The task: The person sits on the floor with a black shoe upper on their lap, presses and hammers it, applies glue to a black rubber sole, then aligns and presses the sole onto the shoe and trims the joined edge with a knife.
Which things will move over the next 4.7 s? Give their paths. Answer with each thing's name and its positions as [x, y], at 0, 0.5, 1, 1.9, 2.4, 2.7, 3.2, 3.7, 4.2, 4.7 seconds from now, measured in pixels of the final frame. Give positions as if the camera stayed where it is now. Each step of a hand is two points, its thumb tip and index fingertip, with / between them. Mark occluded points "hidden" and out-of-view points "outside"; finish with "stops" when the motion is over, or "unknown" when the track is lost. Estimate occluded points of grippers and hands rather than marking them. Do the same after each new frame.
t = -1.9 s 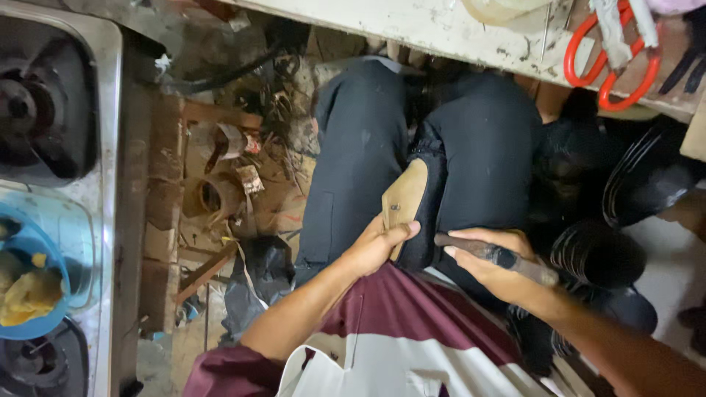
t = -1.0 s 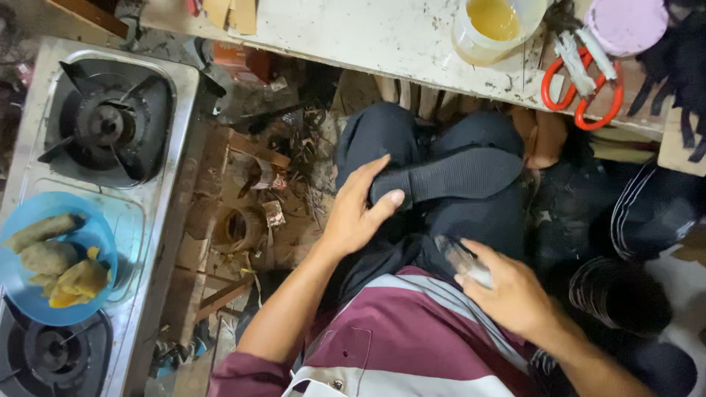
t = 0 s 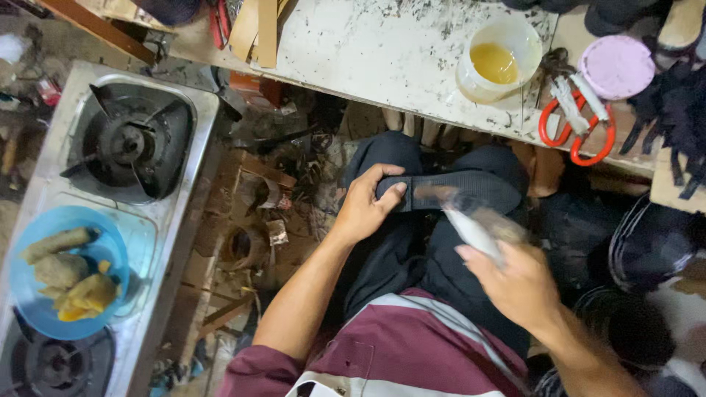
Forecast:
hammer with white wrapped handle: [474, 229] [603, 313] [501, 235] [504, 219] [527, 256] [510, 244] [644, 301] [501, 232] [611, 279] [610, 355]
left hand: [400, 188]/[398, 173] [397, 189]/[396, 174] [427, 216]/[428, 161] [431, 223]/[450, 154] [428, 222]/[455, 155] [429, 213]/[455, 151] [429, 220]/[453, 154] [424, 222]/[453, 160] [417, 228]/[400, 179] [411, 220]/[398, 168]
right hand: [473, 262]/[479, 259] [552, 317]/[540, 295] [496, 269]/[504, 262] [498, 259]/[513, 245] [506, 281]/[507, 265] [505, 272]/[513, 274] [561, 282]/[551, 271] [494, 262]/[506, 263] [532, 278]/[529, 275] [477, 272]/[475, 262]

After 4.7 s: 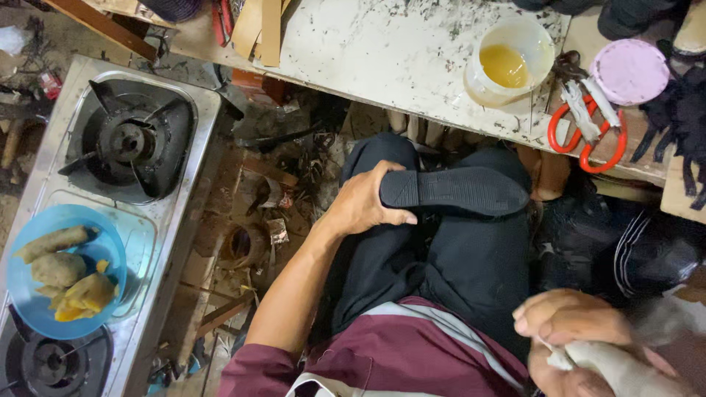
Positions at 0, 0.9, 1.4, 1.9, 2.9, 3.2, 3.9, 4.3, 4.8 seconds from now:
black shoe on wooden last: [452, 191] [454, 188] [403, 213] [396, 266] [434, 260] [431, 252] [452, 244] [449, 255] [440, 260]
hammer with white wrapped handle: [612, 366] [514, 231] [546, 215] [504, 233] [531, 261] [524, 257] [529, 319] [563, 264] [524, 302]
left hand: [412, 223]/[400, 170] [410, 215]/[400, 164] [357, 207]/[355, 195] [389, 225]/[377, 203] [460, 206]/[454, 208] [457, 197]/[451, 201] [417, 185]/[416, 171] [441, 262]/[437, 210] [436, 250]/[429, 224]
right hand: [479, 278]/[477, 268] [500, 258]/[512, 243] [530, 247]/[543, 219] [487, 236]/[484, 218] [482, 255]/[482, 249] [479, 251]/[481, 248] [490, 330]/[520, 279] [542, 242]/[547, 218] [499, 286]/[495, 270]

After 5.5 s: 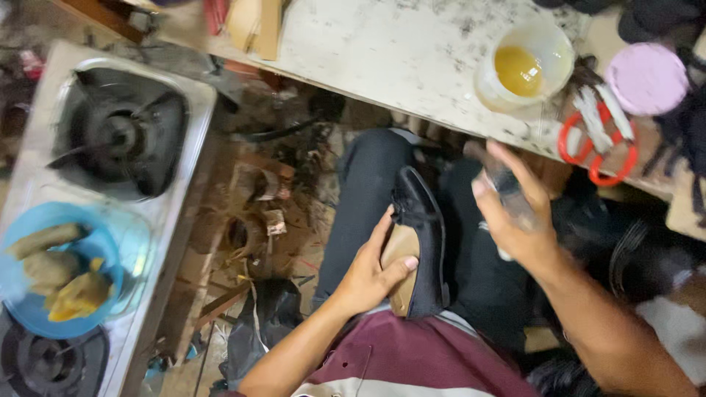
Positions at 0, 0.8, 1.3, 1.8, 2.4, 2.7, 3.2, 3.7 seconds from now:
black shoe on wooden last: [418, 243] [381, 233] [395, 240] [403, 237] [401, 241] [399, 243] [397, 243] [390, 240]
hammer with white wrapped handle: [505, 201] [435, 70] stops
left hand: [412, 261]/[391, 210] [362, 239]/[346, 207] [379, 239]/[367, 206] [395, 249]/[374, 201] [394, 249]/[373, 205] [387, 244]/[371, 205] [379, 239]/[370, 208] [365, 229]/[368, 202]
right hand: [476, 187]/[486, 152] [405, 225]/[399, 206] [432, 250]/[421, 230] [434, 250]/[428, 227] [431, 260]/[424, 229] [433, 275]/[424, 234] [436, 274]/[423, 242] [442, 272]/[424, 249]

